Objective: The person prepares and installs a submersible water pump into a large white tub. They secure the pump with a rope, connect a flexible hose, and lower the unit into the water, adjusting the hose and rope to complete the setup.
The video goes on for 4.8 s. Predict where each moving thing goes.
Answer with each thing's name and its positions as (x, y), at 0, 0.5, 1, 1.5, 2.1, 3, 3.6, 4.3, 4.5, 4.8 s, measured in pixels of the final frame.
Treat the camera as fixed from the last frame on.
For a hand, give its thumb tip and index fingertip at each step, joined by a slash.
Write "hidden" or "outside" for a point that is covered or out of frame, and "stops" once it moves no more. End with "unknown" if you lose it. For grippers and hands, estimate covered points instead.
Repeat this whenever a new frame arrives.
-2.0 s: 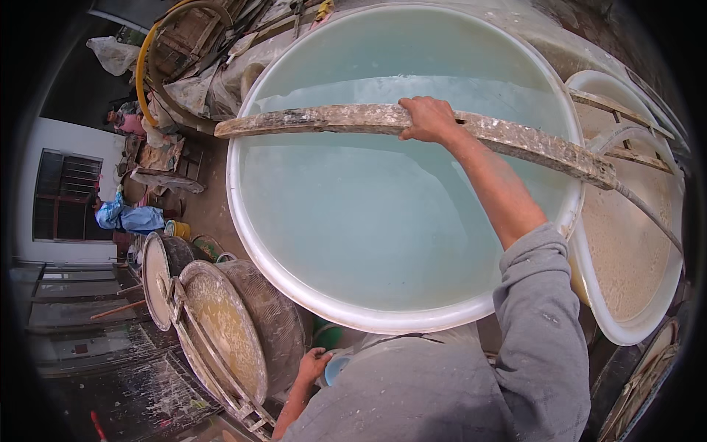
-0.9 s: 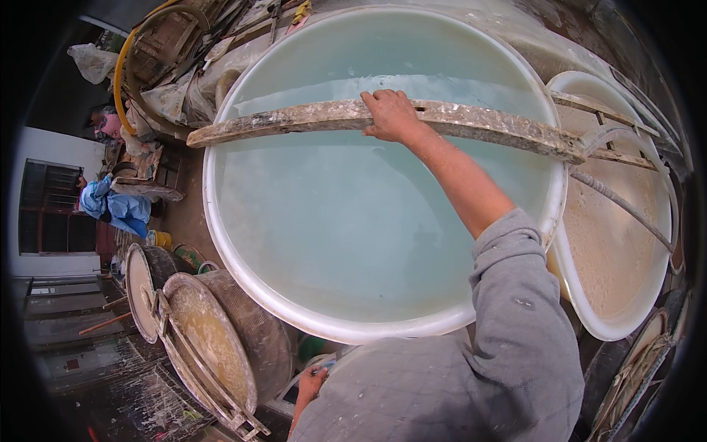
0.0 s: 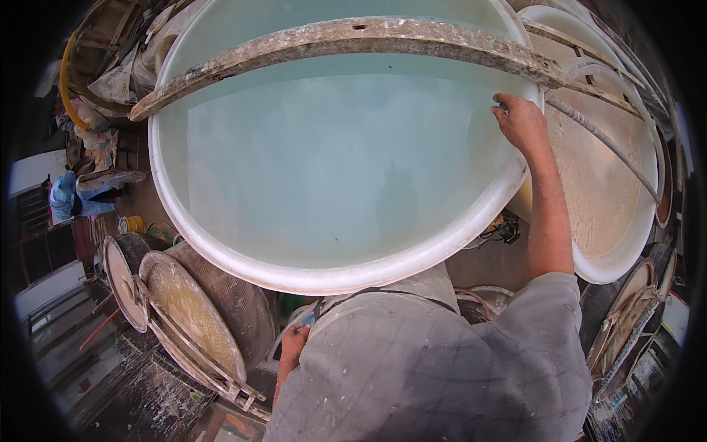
gray rope: hidden hidden hidden (217, 131) (217, 131) (217, 131) (217, 131) (210, 133) (182, 134) (146, 147)
left hand: (307, 326)/(304, 325) (313, 318)/(308, 318) (301, 326)/(299, 323) (240, 303)/(239, 299) (184, 245)/(184, 240) (155, 174)/(158, 172) (153, 162)/(155, 164) (175, 155)/(179, 154) (175, 142)/(181, 150) (173, 125)/(181, 131)
right hand: (496, 110)/(498, 100) (519, 153)/(522, 139) (253, 255)/(244, 238) (208, 258)/(203, 242) (161, 216)/(161, 199) (177, 143)/(180, 126) (203, 146)/(213, 133) (213, 140)/(217, 134) (180, 143)/(185, 139) (133, 164)/(136, 157)

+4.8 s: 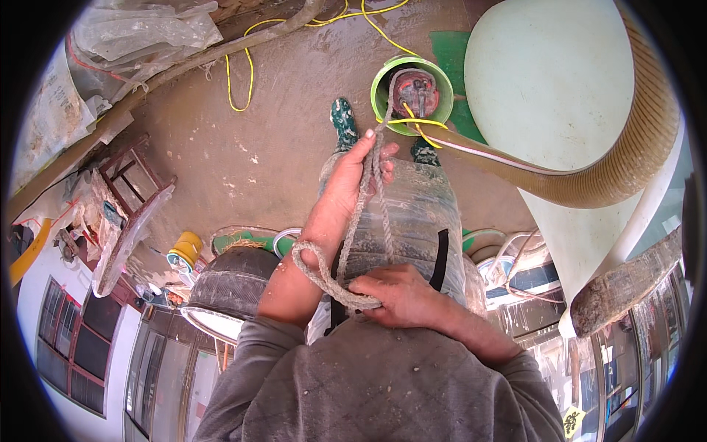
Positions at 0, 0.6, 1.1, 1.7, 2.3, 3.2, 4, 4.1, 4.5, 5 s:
gray rope: (351, 238) (432, 280) (440, 255) (446, 221) (436, 201) (388, 227) (329, 196) (330, 194) (337, 200) (353, 208)
left hand: (368, 132)/(388, 138) (404, 361)/(403, 346) (378, 279)/(380, 244) (449, 175)/(439, 177) (436, 241)/(440, 191) (393, 256)/(382, 244) (344, 215)/(342, 218) (344, 214)/(343, 216) (355, 222)/(351, 222) (369, 231)/(364, 230)
right hand: (367, 305)/(360, 286) (454, 187)/(424, 185) (455, 231)/(446, 218) (438, 254)/(429, 240) (423, 229)/(422, 213) (421, 112)/(415, 104) (433, 109)/(444, 100) (435, 122)/(445, 108) (422, 99)/(429, 97) (418, 88)/(419, 95)

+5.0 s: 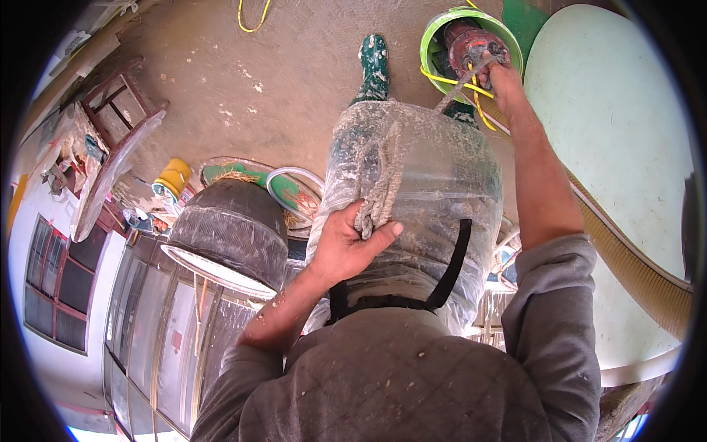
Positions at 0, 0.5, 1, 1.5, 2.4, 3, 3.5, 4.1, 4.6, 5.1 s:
red submersible pump: (475, 52) (487, 79) (478, 88) (478, 76) (484, 80) (484, 80) (484, 80) (484, 80) (484, 80) hidden
gray rope: (382, 193) (375, 214) (395, 227) (409, 220) (407, 134) (442, 107) (441, 93) (476, 105) (493, 128) (567, 169)
tan corrugated hose: (641, 282) (641, 282) (641, 282) (641, 282) (641, 282) (641, 282) (641, 282) (641, 282) (602, 267) (652, 285)
left hand: (396, 229)/(388, 222) (390, 246)/(384, 230) (406, 255)/(396, 236) (423, 242)/(413, 222) (426, 170)/(414, 156) (467, 147)/(457, 126) (461, 128)/(453, 116) (487, 152)/(486, 126) (500, 180)/(495, 146) (577, 240)/(556, 133)
right hand: (485, 51)/(482, 58) (511, 94)/(506, 92) (508, 108)/(504, 106) (503, 92)/(501, 90) (437, 171)/(430, 166) (476, 112)/(460, 109) (478, 125)/(469, 120) (498, 117)/(507, 97) (528, 259)/(558, 191) (423, 238)/(479, 197)

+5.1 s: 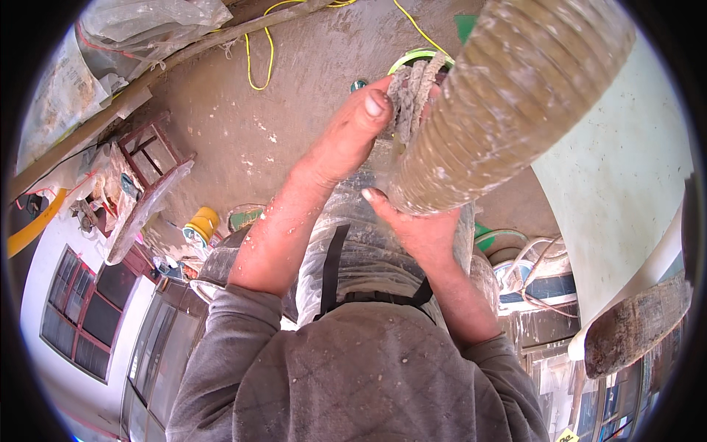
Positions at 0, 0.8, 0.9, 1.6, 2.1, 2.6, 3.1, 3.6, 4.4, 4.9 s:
red submersible pump: hidden hidden hidden (435, 91) (434, 91) (445, 105) (480, 157) (478, 201) (429, 263) (435, 273)
gray rope: (411, 97) hidden hidden (433, 83) (430, 85) (440, 93) (458, 135) (477, 196) (432, 268) (439, 271)
tan corrugated hose: (503, 110) (435, 73) (435, 71) (582, 132) (553, 199) (489, 188) hidden outside (574, 238) (493, 216)
left hand: (395, 118)/(426, 88) (368, 240)/(409, 162) (371, 239)/(412, 160) (478, 252)/(490, 175) (472, 245)/(485, 197) (447, 264)/(444, 185) (357, 385)/(373, 146) unknown
right hand: (369, 202)/(405, 163) (440, 146)/(426, 103) (439, 147)/(421, 107) (446, 114)/(442, 107) (435, 118)/(442, 100) (439, 134)/(456, 117) (453, 173)/(473, 148) (455, 218)/(485, 210) (416, 276)/(434, 277) (413, 289)/(428, 285)

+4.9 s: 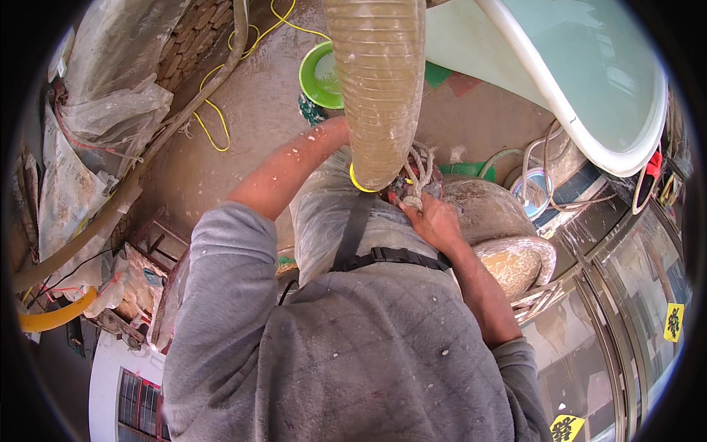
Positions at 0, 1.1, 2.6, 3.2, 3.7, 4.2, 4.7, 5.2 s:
red submersible pump: (415, 182) (392, 188) (369, 205) (366, 204) (361, 199) (363, 196) (372, 202) (359, 202)
gray rope: (418, 179) (398, 180) (372, 195) (369, 196) (361, 191) (361, 191) (351, 215) (359, 195)
tan corrugated hose: (378, 72) (347, 59) (333, 80) (356, 103) (337, 78) (354, 92) stops
yellow power cable: (358, 183) (358, 183) (358, 183) (331, 182) (316, 177) (335, 181) (354, 152) (391, 147)
left hand: (393, 153)/(402, 147) (364, 151)/(372, 141) (334, 187)/(328, 178) (310, 159)/(317, 156) (292, 135)/(302, 136) (307, 201)/(314, 172) (362, 187)/(368, 174) (391, 161)/(388, 157)
right hand: (402, 206)/(421, 201) (386, 210)/(395, 210) (357, 222)/(366, 219) (355, 221)/(363, 219) (349, 219)/(357, 213) stops

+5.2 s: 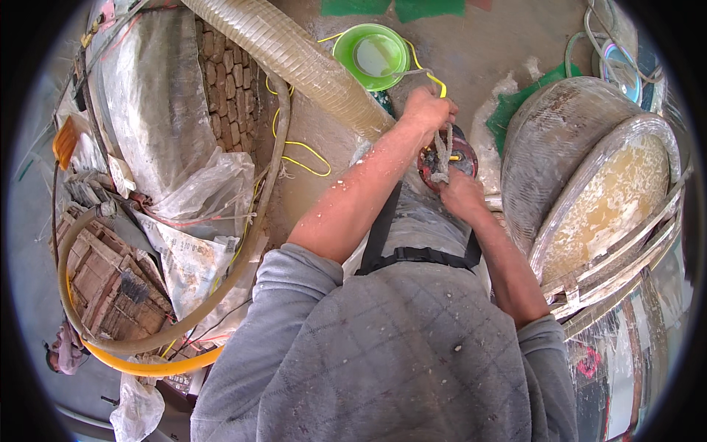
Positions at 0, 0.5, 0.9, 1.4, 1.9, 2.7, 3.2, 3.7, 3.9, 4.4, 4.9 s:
red submersible pump: (447, 159) (460, 150) (459, 149) (454, 148) (450, 153) (447, 140) (445, 140) stops
gray rope: (443, 152) (449, 144) (452, 144) (448, 141) (445, 146) (445, 136) (438, 124) (441, 129) (441, 131) (441, 134) (432, 142)
yellow power cable: (440, 88) (249, 165) (288, 225) (346, 218) (393, 170) (397, 221) (321, 264) (475, 236) (493, 207) (449, 199) (439, 193)
left hand: (445, 101)/(441, 99) (253, 206)/(300, 195) (275, 238)/(290, 253) (345, 213)/(335, 200) (393, 164)/(402, 158) (419, 201)/(429, 195) (303, 245)/(353, 259) (460, 258)/(459, 252) (484, 225)/(476, 222) (449, 160)/(455, 162) (413, 141)/(438, 137)
right hand: (439, 184)/(448, 175) (450, 178)/(459, 166) (455, 171)/(464, 165) (449, 171)/(459, 162) (445, 172)/(456, 166) (449, 164)/(457, 157) (449, 158)/(455, 150) (442, 156)/(450, 146) (445, 152)/(451, 145) (444, 159)/(449, 153) (434, 166)/(440, 150)

